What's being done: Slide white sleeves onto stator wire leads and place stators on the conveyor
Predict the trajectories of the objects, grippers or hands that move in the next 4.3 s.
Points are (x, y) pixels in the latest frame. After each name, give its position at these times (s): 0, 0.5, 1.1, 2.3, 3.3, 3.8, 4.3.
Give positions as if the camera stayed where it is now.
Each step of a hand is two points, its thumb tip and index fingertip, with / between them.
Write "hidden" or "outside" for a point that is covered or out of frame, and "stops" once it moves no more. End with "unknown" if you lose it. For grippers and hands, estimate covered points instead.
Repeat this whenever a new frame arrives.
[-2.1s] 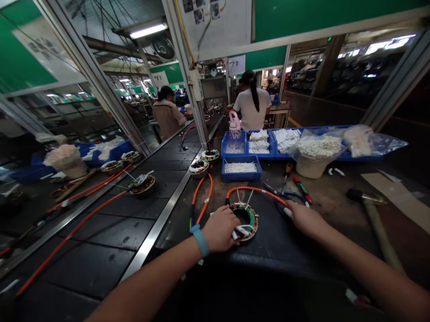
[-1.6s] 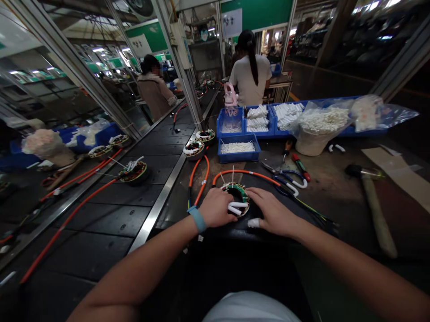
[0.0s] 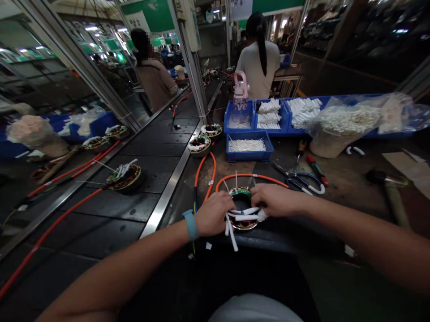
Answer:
wound stator ring with orange cable: (243, 208) (249, 205) (253, 203) stops
left hand: (233, 222)/(234, 216) (243, 221)/(246, 214) (247, 218)/(250, 213) (242, 225)/(259, 205) (249, 222)/(256, 197) (251, 224)/(259, 203) (253, 224)/(259, 210)
right hand: (262, 214)/(256, 214) (266, 206)/(263, 205) (268, 206)/(263, 202) (277, 207)/(264, 198) (270, 216)/(261, 214) (269, 218)/(261, 215) (282, 154)/(274, 150)

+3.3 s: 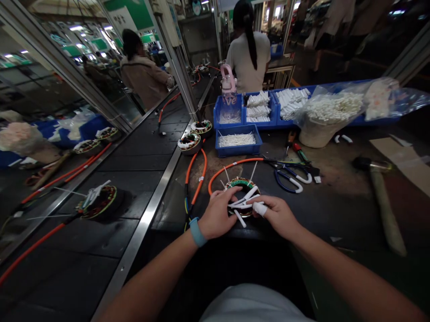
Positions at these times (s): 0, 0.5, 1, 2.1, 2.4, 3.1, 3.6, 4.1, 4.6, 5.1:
short white insulating sleeve: hidden hidden hidden (257, 111) (262, 177) (273, 205) (264, 209) (254, 215) (243, 211) (243, 212)
left hand: (236, 214)/(242, 190) (238, 216)/(244, 196) (239, 216)/(244, 202) (240, 215)/(241, 207) (239, 216)/(241, 205) (236, 217)/(243, 197) (238, 212)/(242, 196) (235, 211)/(242, 190) (235, 202)/(239, 187) (242, 195)/(246, 190)
right hand: (254, 207)/(247, 206) (253, 209)/(246, 207) (268, 147)/(261, 143) (258, 114)/(256, 110) (273, 179)/(271, 176) (286, 215)/(281, 209) (267, 217)/(259, 202) (261, 221)/(257, 219) (260, 219)/(254, 216) (260, 219)/(252, 216)

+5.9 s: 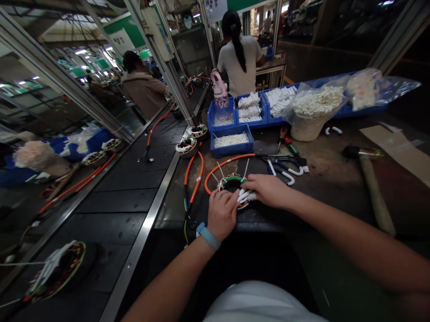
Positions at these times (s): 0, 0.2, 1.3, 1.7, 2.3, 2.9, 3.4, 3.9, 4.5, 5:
left hand: (237, 203)/(241, 192) (238, 205)/(242, 193) (237, 205)/(240, 188) (237, 204)/(242, 189) (236, 204)/(242, 189) (237, 203)/(242, 188) (238, 203)/(243, 190) (239, 203)/(240, 191) (249, 204)/(241, 198) (249, 202)/(242, 195)
right hand: (251, 193)/(243, 190) (248, 190)/(246, 192) (246, 198)/(241, 195) (260, 188)/(249, 181) (262, 181)/(248, 178) (252, 188)/(245, 190) (250, 185)/(244, 190) (253, 197)/(245, 194) (246, 196)/(247, 196) (325, 116)/(327, 107)

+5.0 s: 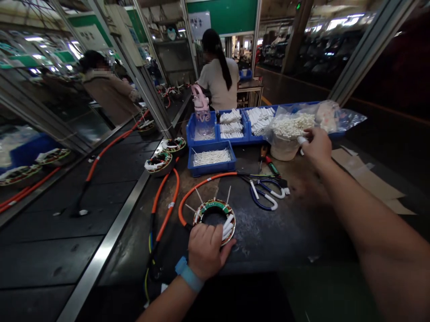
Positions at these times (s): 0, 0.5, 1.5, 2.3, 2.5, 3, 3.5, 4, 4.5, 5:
thin white cable tie: hidden hidden (248, 267) (234, 239) (235, 238) (236, 240) (234, 238) (232, 236) hidden hidden
left hand: (232, 238)/(224, 228) (229, 241)/(226, 222) (225, 240)/(227, 223) (224, 240)/(224, 220) (225, 240)/(233, 231) (225, 239)/(234, 231) (225, 240)/(233, 230) (225, 239)/(234, 231) (224, 240)/(226, 226) (238, 249)/(225, 229)

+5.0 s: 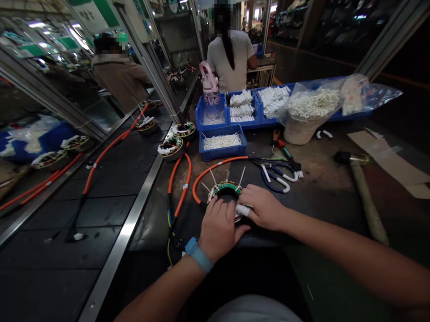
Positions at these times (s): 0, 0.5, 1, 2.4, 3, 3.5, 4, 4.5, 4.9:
thin white cable tie: hidden hidden hidden (249, 241) (239, 223) (239, 222) (239, 222) (236, 213) (194, 197)
left hand: (250, 225)/(237, 208) (243, 216)/(236, 217) (239, 215)/(234, 201) (230, 212)/(232, 194) (228, 215)/(240, 210) (229, 215)/(240, 210) (229, 214)/(240, 210) (229, 214)/(240, 210) (229, 213)/(233, 213)
right hand: (239, 208)/(241, 209) (233, 202)/(235, 203) (308, 127)/(310, 119) (280, 291)/(267, 290) (243, 232)/(243, 223) (241, 229)/(244, 221) (244, 233)/(247, 225) (238, 216)/(241, 215) (234, 221)/(242, 223)

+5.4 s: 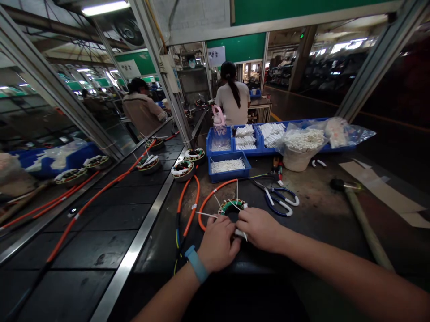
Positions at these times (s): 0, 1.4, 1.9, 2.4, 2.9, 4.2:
thin white cable tie: (234, 205) (238, 212) (240, 214) (238, 213) (240, 214) (242, 214)
thin white cable tie: (207, 215) (212, 211) (212, 209) (212, 210) (215, 209) hidden
thin white cable tie: hidden hidden hidden hidden (269, 215) (250, 239)
left hand: (240, 239)/(238, 236) (242, 237)/(240, 238) (241, 239)/(240, 236) (241, 239)/(239, 236) (241, 239)/(244, 228) (245, 237)/(250, 232)
right hand: (240, 232)/(242, 231) (299, 155)/(299, 145) (305, 150)/(303, 146) (305, 149)/(302, 146) (292, 239)/(283, 233) (254, 248)/(256, 243)

